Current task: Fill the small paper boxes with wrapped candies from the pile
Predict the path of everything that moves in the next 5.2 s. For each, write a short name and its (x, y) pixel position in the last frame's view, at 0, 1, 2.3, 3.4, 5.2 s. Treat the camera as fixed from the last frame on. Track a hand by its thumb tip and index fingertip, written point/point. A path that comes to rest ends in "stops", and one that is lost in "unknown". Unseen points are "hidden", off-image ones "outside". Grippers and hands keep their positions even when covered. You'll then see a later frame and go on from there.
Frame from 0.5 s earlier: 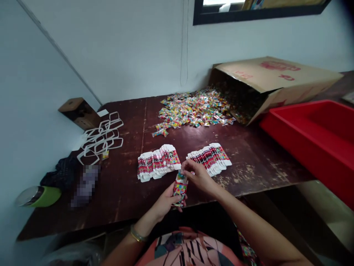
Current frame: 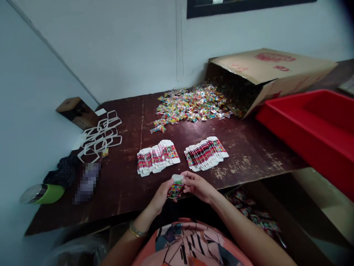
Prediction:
small colorful paper box: (219, 149) (219, 149) (184, 187) (192, 207) hidden
left hand: (174, 179)/(182, 185) (185, 185)/(189, 179) (191, 183)/(192, 175) (192, 203)/(192, 200) unknown
right hand: (182, 182)/(182, 179) (187, 183)/(182, 178) (191, 188)/(186, 181) (197, 197)/(195, 194) (225, 116)/(222, 110)

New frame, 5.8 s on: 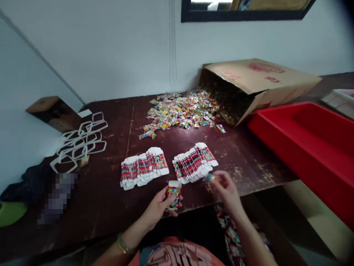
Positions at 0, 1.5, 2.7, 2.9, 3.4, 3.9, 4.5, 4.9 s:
small colorful paper box: (173, 197) (174, 220) hidden hidden hidden hidden hidden hidden
small colorful paper box: (208, 154) (208, 154) (207, 151) (183, 182) (168, 219) (170, 228) (173, 221) (177, 232)
left hand: (177, 197)/(179, 190) (182, 222)/(186, 211) (187, 216)/(192, 210) (177, 196)/(184, 188) (180, 226)/(184, 209) (180, 232)/(183, 218) (177, 213)/(173, 201) (177, 222)/(178, 214)
right hand: (213, 178)/(215, 175) (182, 216)/(176, 209) (210, 159)/(210, 160) (195, 191)/(191, 185) (176, 212)/(169, 202) (173, 218)/(171, 216) (180, 211)/(183, 204) (180, 229)/(178, 223)

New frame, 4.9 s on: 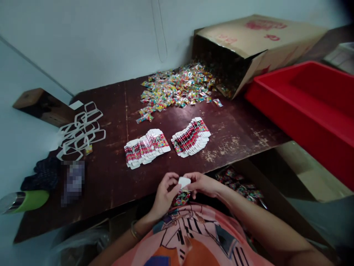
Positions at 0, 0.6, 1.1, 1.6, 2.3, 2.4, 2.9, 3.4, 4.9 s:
small colorful paper box: (182, 193) (177, 192) (171, 178) (165, 166) (180, 176) (179, 176) (183, 175) (174, 181) hidden
small colorful paper box: hidden hidden (202, 127) (202, 127) (202, 127) (202, 127) (202, 127) (202, 127) (174, 174)
wrapped candy: (218, 103) (218, 103) (218, 103) (220, 135) hidden hidden hidden hidden hidden
right hand: (184, 190)/(182, 187) (178, 187)/(173, 186) (207, 110)/(205, 105) (213, 148)/(216, 137) (184, 161)/(183, 161) (183, 164)/(181, 166) (182, 173)/(180, 170) (178, 173)/(171, 169) (179, 177)/(174, 171)

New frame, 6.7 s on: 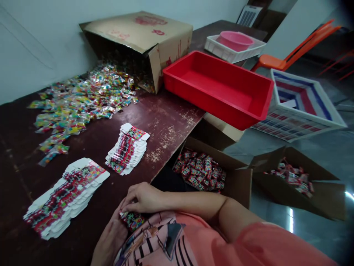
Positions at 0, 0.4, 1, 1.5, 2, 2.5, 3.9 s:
small colorful paper box: (132, 219) (112, 217) (83, 214) (113, 213) (102, 222) (105, 219) hidden
wrapped candy: hidden hidden (145, 120) (125, 191) hidden hidden hidden
right hand: (122, 214)/(122, 211) (128, 147)/(125, 147) (146, 132)/(144, 124) (133, 186)/(130, 185) (124, 193)/(122, 189) (119, 207)/(114, 204) (148, 142)/(142, 142)

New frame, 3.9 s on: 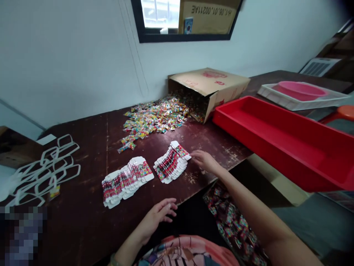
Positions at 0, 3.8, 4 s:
small colorful paper box: (181, 151) hidden (145, 206)
wrapped candy: hidden (177, 129) (193, 147)
right hand: (194, 161)/(189, 159) (179, 133)/(177, 129) (194, 151)/(193, 147)

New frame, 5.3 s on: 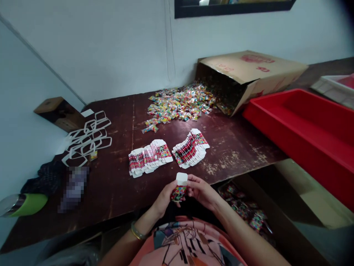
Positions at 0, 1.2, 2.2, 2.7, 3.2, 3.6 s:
small colorful paper box: (200, 139) (200, 139) (179, 177) (183, 188) (189, 202) (183, 203)
left hand: (177, 182)/(186, 186) (191, 190)/(194, 186) unknown
right hand: (187, 184)/(185, 181) (224, 175)/(219, 177) (182, 182)/(180, 178) unknown

